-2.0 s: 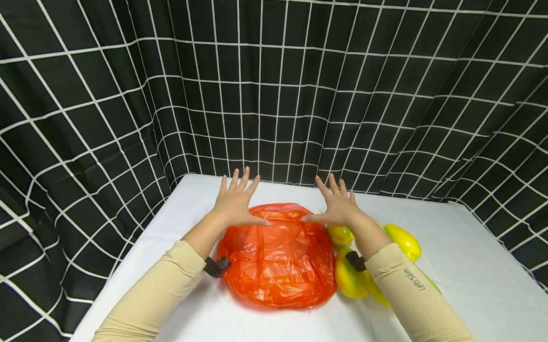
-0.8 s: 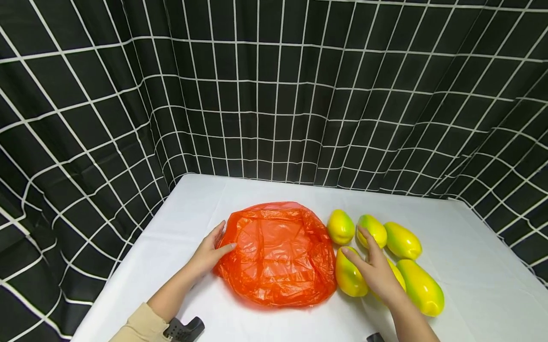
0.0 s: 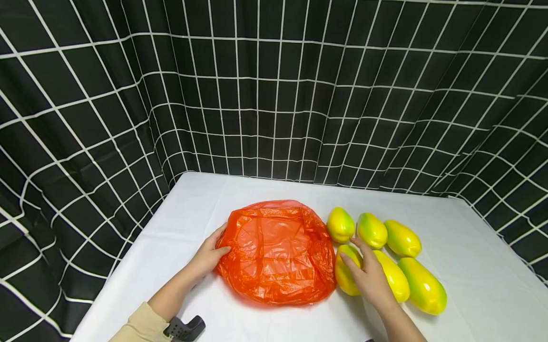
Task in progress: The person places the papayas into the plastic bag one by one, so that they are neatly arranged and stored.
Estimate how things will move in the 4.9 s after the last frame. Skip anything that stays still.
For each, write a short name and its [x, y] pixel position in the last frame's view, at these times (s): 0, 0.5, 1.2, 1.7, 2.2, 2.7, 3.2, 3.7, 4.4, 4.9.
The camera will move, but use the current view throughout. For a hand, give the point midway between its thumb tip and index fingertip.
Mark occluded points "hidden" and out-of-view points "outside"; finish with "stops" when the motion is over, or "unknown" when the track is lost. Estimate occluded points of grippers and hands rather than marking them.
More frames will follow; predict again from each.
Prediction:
yellow-green papaya: [348, 271] [348, 270] [348, 270] [348, 267] [347, 265] [339, 250] [315, 228] [290, 212] [254, 209] [245, 218]
right hand: [351, 245] [355, 247] [350, 251] [351, 248] [348, 245] [341, 232] [319, 211] [300, 195] [266, 194] [256, 203]

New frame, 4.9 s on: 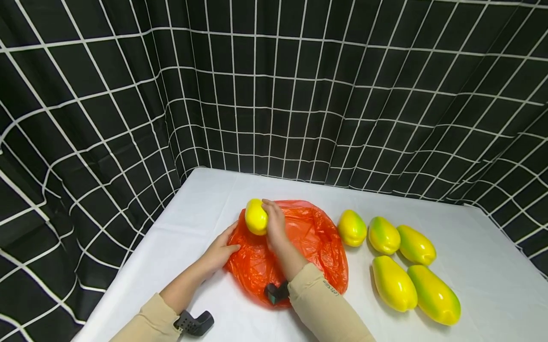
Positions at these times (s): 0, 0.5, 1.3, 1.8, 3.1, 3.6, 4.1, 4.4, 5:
right hand: [268, 202] [264, 205] [263, 207] [260, 206] [358, 202] [360, 212] [357, 220] stops

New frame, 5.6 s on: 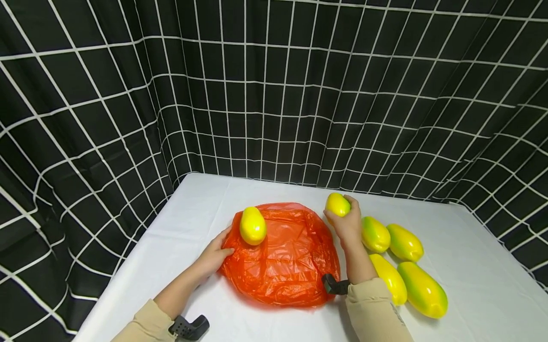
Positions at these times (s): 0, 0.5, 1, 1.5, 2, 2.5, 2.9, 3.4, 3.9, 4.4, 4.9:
yellow-green papaya: [338, 206] [317, 199] [302, 198] [288, 201] [278, 211] [271, 215] [270, 216] [271, 218] [270, 218] [271, 218] [275, 222]
right hand: [342, 203] [320, 197] [305, 195] [291, 199] [281, 209] [274, 212] [274, 214] [274, 215] [274, 215] [275, 215] [281, 204]

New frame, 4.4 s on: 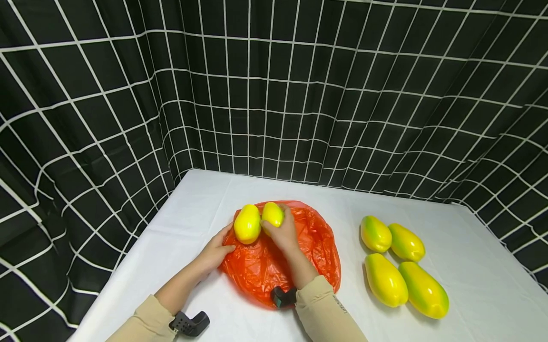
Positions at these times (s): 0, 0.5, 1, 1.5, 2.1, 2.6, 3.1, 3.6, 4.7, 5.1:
right hand: [277, 213] [282, 202] [292, 188] [323, 192] [374, 202] [388, 226] [396, 255] [390, 262] [386, 268] [387, 268]

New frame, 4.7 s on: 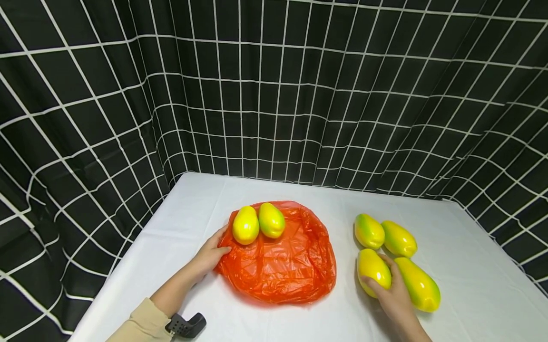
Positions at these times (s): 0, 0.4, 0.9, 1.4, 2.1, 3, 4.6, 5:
yellow-green papaya: [374, 273] [374, 273] [375, 270] [366, 247] [335, 222] [313, 214] hidden [296, 218]
right hand: [379, 265] [380, 264] [380, 260] [372, 240] [342, 215] [320, 206] unknown

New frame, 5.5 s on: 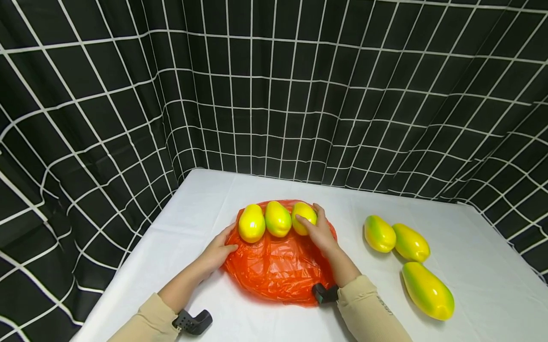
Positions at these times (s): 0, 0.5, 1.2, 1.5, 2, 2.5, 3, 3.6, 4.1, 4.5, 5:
right hand: [311, 210] [309, 211] [309, 211] [312, 210] [326, 205] [345, 202] [373, 200] [384, 206] [386, 210] [382, 215] [376, 221]

